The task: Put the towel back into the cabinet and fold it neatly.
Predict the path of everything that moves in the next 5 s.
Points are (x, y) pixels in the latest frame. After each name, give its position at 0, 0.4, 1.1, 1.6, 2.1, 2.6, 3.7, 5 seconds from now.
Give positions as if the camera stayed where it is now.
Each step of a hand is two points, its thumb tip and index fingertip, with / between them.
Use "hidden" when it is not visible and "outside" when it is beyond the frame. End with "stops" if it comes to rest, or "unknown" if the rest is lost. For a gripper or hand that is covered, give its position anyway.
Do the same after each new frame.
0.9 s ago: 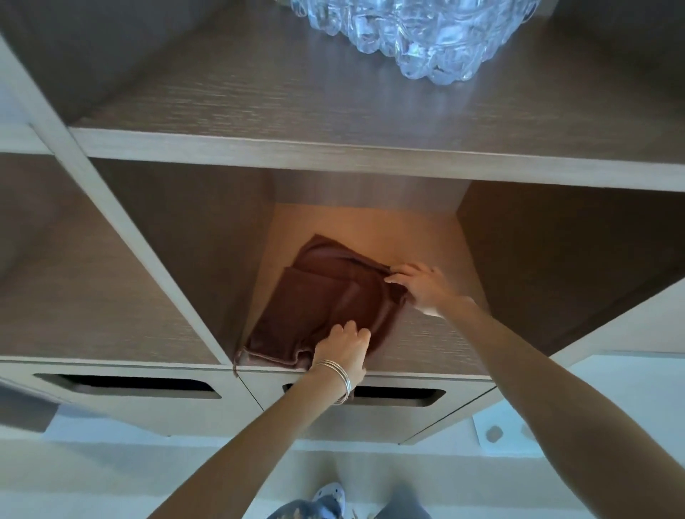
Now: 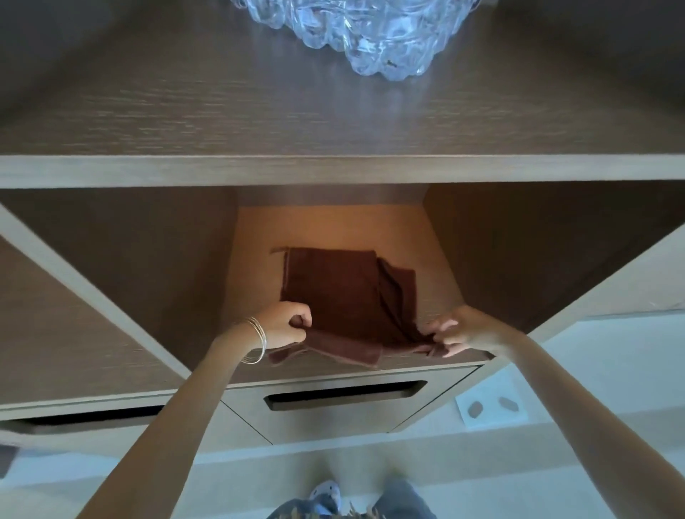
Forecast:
dark brown towel: (348, 305) (347, 294) (348, 306) (330, 317) (325, 316) (364, 317) (357, 318) (355, 322)
left hand: (300, 333)/(309, 328) (315, 318)/(309, 304) (298, 361)/(302, 363) (297, 396)/(321, 390) (354, 361)/(317, 328) (321, 337)/(325, 303) (283, 311)/(285, 294) (282, 333)/(307, 332)
right hand: (440, 341)/(427, 337) (403, 323)/(396, 317) (430, 355)/(414, 347) (369, 325)/(359, 328) (374, 308)/(357, 285) (405, 360)/(408, 349) (420, 312)/(404, 300) (368, 323)/(360, 320)

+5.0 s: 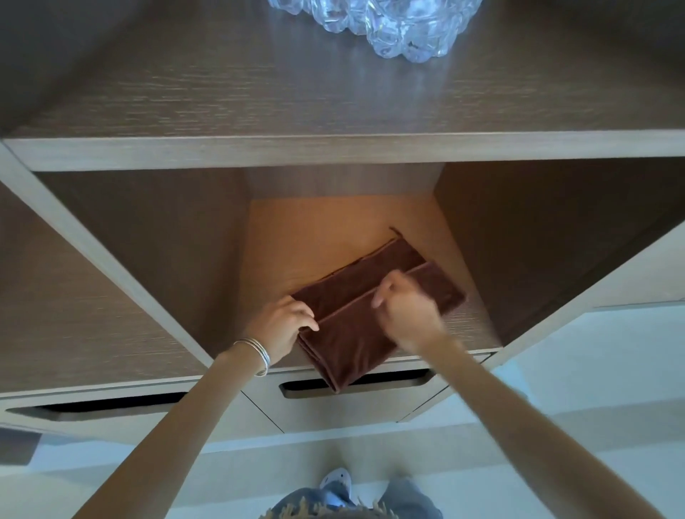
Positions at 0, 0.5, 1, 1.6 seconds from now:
dark brown towel: (369, 310) (373, 301) (410, 282) (399, 291)
left hand: (297, 321)/(322, 320) (288, 309)/(300, 293) (395, 248)/(400, 227) (370, 334)/(382, 302)
right hand: (382, 310)/(374, 308) (334, 374)/(336, 356) (462, 290)/(466, 277) (443, 323)/(432, 311)

